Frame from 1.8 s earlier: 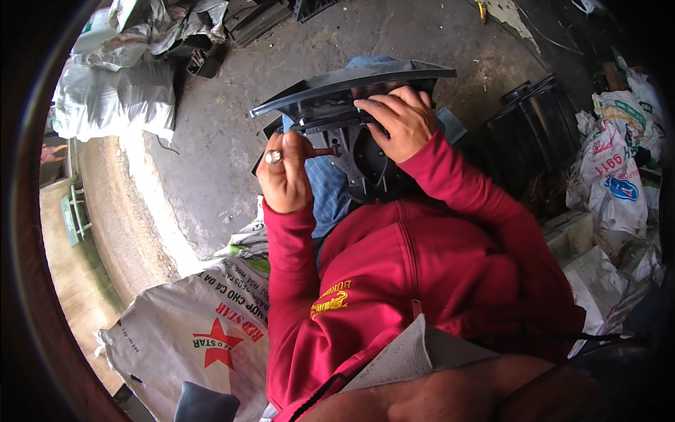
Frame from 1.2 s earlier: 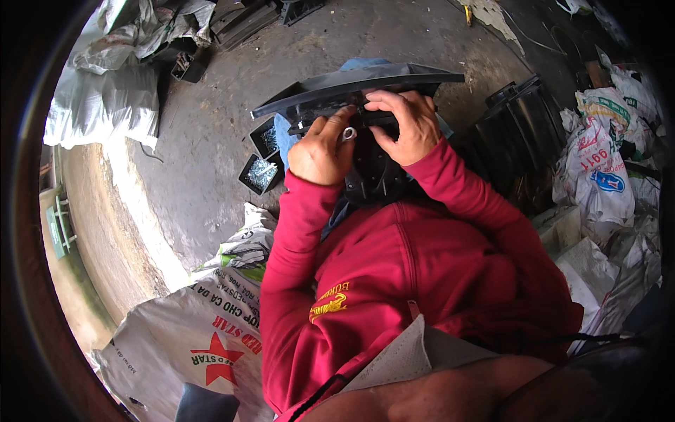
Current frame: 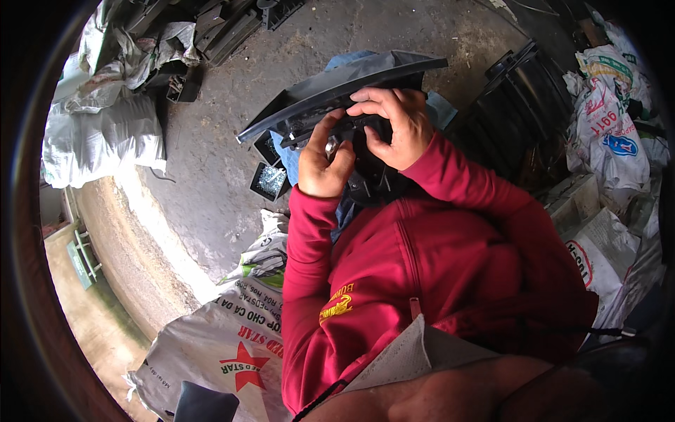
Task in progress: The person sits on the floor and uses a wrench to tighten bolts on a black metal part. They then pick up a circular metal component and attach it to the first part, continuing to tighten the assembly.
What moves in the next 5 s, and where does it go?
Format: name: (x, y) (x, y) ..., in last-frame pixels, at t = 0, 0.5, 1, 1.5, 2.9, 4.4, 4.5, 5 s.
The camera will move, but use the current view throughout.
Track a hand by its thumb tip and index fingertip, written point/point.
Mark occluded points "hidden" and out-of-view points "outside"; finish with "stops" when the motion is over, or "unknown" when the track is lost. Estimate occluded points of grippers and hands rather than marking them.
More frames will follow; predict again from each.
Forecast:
silver wrench: (332, 146) (343, 147) (345, 143) (333, 140) (337, 150) (314, 163) (322, 162) (320, 140)
left hand: (346, 148)/(340, 116) (348, 148)/(335, 112) (343, 144)/(338, 113) (338, 141)/(332, 113) (330, 147)/(337, 119) (326, 137)/(325, 128) (335, 131)/(332, 121) (338, 119)/(334, 112)
right hand: (370, 128)/(361, 96) (372, 125)/(357, 95) (372, 123)/(356, 93) (373, 122)/(355, 94) (376, 125)/(357, 97) (350, 129)/(355, 105) stops

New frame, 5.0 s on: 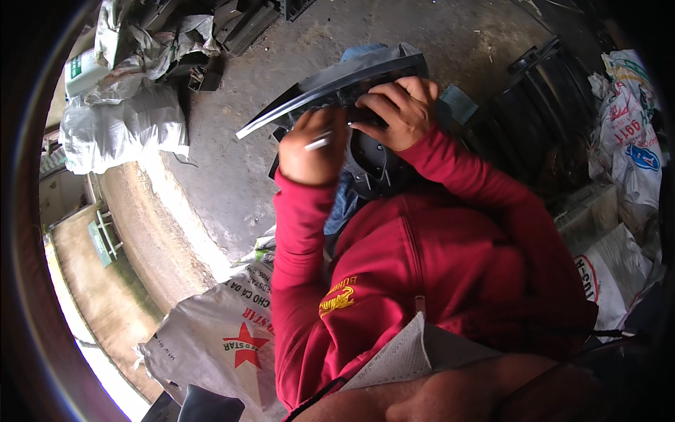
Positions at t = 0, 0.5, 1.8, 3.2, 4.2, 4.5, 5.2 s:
silver wrench: (322, 139) (332, 155) (295, 159) (299, 142) (318, 145) (379, 123) (333, 149)
left hand: (339, 119)/(336, 111) (341, 128)/(338, 118) (308, 139)/(315, 130) (310, 130)/(323, 120) (332, 129)/(329, 124) (360, 125)/(355, 121) (338, 126)/(338, 122)
right hand: (359, 126)/(361, 102) (354, 128)/(357, 107) (360, 126)/(364, 111) (368, 121)/(368, 107) (370, 121)/(372, 110) stops

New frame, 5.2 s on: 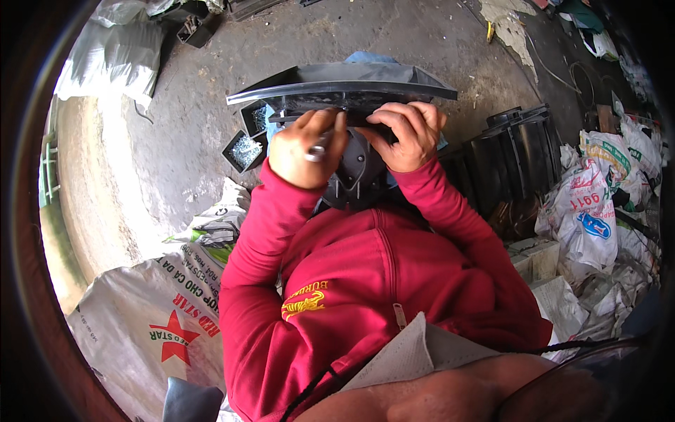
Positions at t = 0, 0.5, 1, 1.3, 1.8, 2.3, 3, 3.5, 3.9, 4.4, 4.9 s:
silver wrench: (322, 142) (322, 142) (288, 131) (314, 145) (284, 143) (287, 152) (278, 135) (284, 159) (295, 164) (269, 138) (338, 180)
black hopper and pedestal assembly: (346, 109) (349, 109) (349, 111) (347, 113) (354, 117) (348, 119) (346, 122) (345, 124) (349, 123) (347, 123) (358, 118)
left hand: (335, 121)/(336, 117) (344, 120)/(342, 118) (308, 110)/(328, 110) (333, 118)/(335, 113) (308, 118)/(325, 118) (312, 125)/(316, 123) (299, 119)/(315, 119) (312, 135)/(316, 130) (324, 132)/(323, 128) (291, 121)/(311, 119) (370, 155)/(372, 144)
right hand: (362, 128)/(373, 120) (364, 130)/(374, 122) (370, 130)/(387, 120) (379, 133)/(441, 64) (377, 134)/(416, 72) (388, 142)/(410, 76) (390, 140)/(413, 84) (392, 146)/(416, 84) (390, 147)/(412, 87) (388, 144)/(409, 88) (375, 151)/(398, 85)

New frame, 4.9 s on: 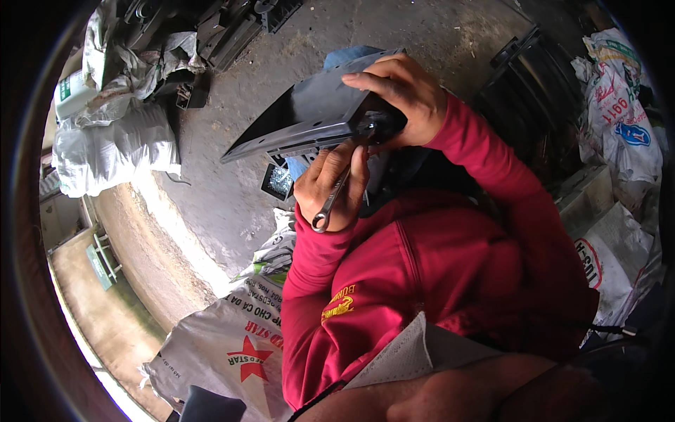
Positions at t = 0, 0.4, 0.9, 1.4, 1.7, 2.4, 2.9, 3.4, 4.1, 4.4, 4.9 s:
silver wrench: (340, 185) (393, 165) (309, 186) (383, 179) (334, 186) (295, 201) (298, 185) (300, 176) (309, 139) (185, 357) (239, 211)
black hopper and pedestal assembly: (332, 124) (328, 120) (333, 126) (326, 122) (329, 124) (335, 124) outside (299, 29) (281, 63) stops
left hand: (360, 151)/(357, 141) (373, 152)/(381, 129) (338, 153)/(349, 143) (368, 153)/(376, 136) (360, 147)/(365, 139) (329, 154)/(342, 150) (274, 154)/(285, 144) (298, 156)/(295, 147) (310, 139)/(309, 132) (189, 336)/(201, 305) (194, 344)/(181, 304)
right hand: (368, 144)/(344, 82) (368, 140)/(344, 86) (370, 140)/(352, 82) (366, 136)/(338, 81) (366, 141)/(348, 83) (387, 138)/(374, 92) outside (302, 14)/(313, 23) (339, 249)/(330, 254) (404, 346)/(403, 317) (482, 58)/(474, 22)

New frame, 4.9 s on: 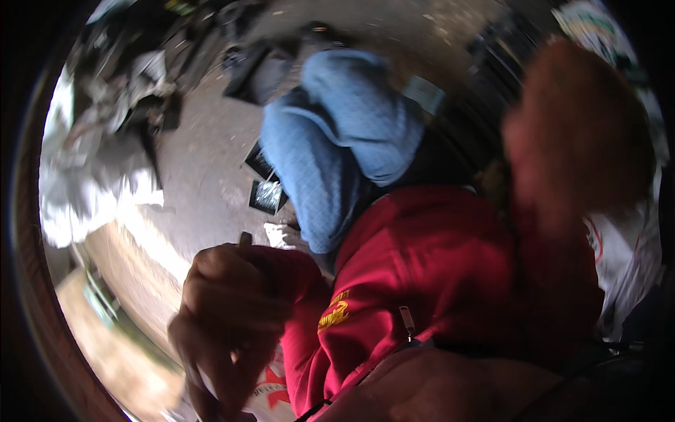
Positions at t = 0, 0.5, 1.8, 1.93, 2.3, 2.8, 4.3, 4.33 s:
silver wrench: (245, 241) (307, 140) (282, 176) (262, 196) hidden hidden (138, 260) (167, 231)
black slotted hopper housing: (501, 63) (501, 94) (331, 128) (324, 132) (327, 143) (324, 132) (336, 146) (341, 150)
black pedestal with round flange: hidden hidden hidden hidden hidden hidden (198, 156) (233, 145)
left hand: (224, 394)/(203, 358) (309, 134)/(308, 125) (289, 175)/(295, 180) (269, 192)/(278, 186) (200, 386)/(190, 384) (248, 421)/outside (121, 231)/(102, 224) (143, 208)/(123, 198)
right hand: (513, 59)/(496, 21) (491, 107)/(498, 92) (361, 135)/(325, 130) (349, 148)/(318, 140) (307, 111)/(281, 102) (328, 95)/(307, 79) (335, 89)/(323, 72) (339, 85)/(329, 68)

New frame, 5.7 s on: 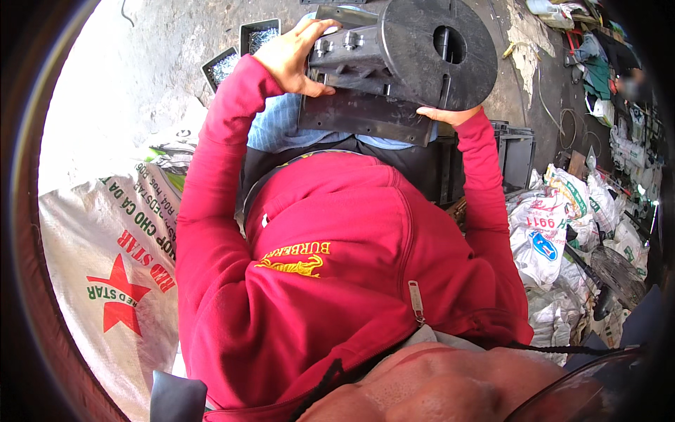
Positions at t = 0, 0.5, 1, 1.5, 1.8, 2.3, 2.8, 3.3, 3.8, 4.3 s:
silver wrench: hidden hidden hidden hidden hidden hidden hidden hidden (242, 29) (354, 147)
black slotted hopper housing: (367, 100) (367, 88) (362, 87) (360, 93) (364, 95) (368, 82) (393, 98) (399, 107) (354, 86) (354, 86)
black pedestal with round flange: (395, 55) (401, 36) (396, 35) (393, 47) (398, 50) (413, 60) (435, 110) (435, 133) (401, 49) (401, 49)
small silver bolts: hidden hidden hidden hidden hidden hidden hidden hidden (253, 36) (366, 123)
left hand: (326, 86)/(338, 21) (324, 70)/(340, 8) (321, 64)/outside (315, 72)/(319, 6) (322, 73)/(332, 7) (207, 35)/(213, 39) (271, 39)/(264, 41) (272, 49)/(273, 50) (250, 32)/(251, 30) (347, 145)/(375, 135)
right hand: (420, 111)/(438, 65) (415, 105)/(445, 56) (418, 105)/(446, 51) (419, 111)/(443, 59) (421, 111)/(446, 58) (435, 115)/(448, 71) (503, 105)/(492, 77) (530, 122)/(537, 104) (464, 163)/(421, 156) (370, 95)/(334, 99)

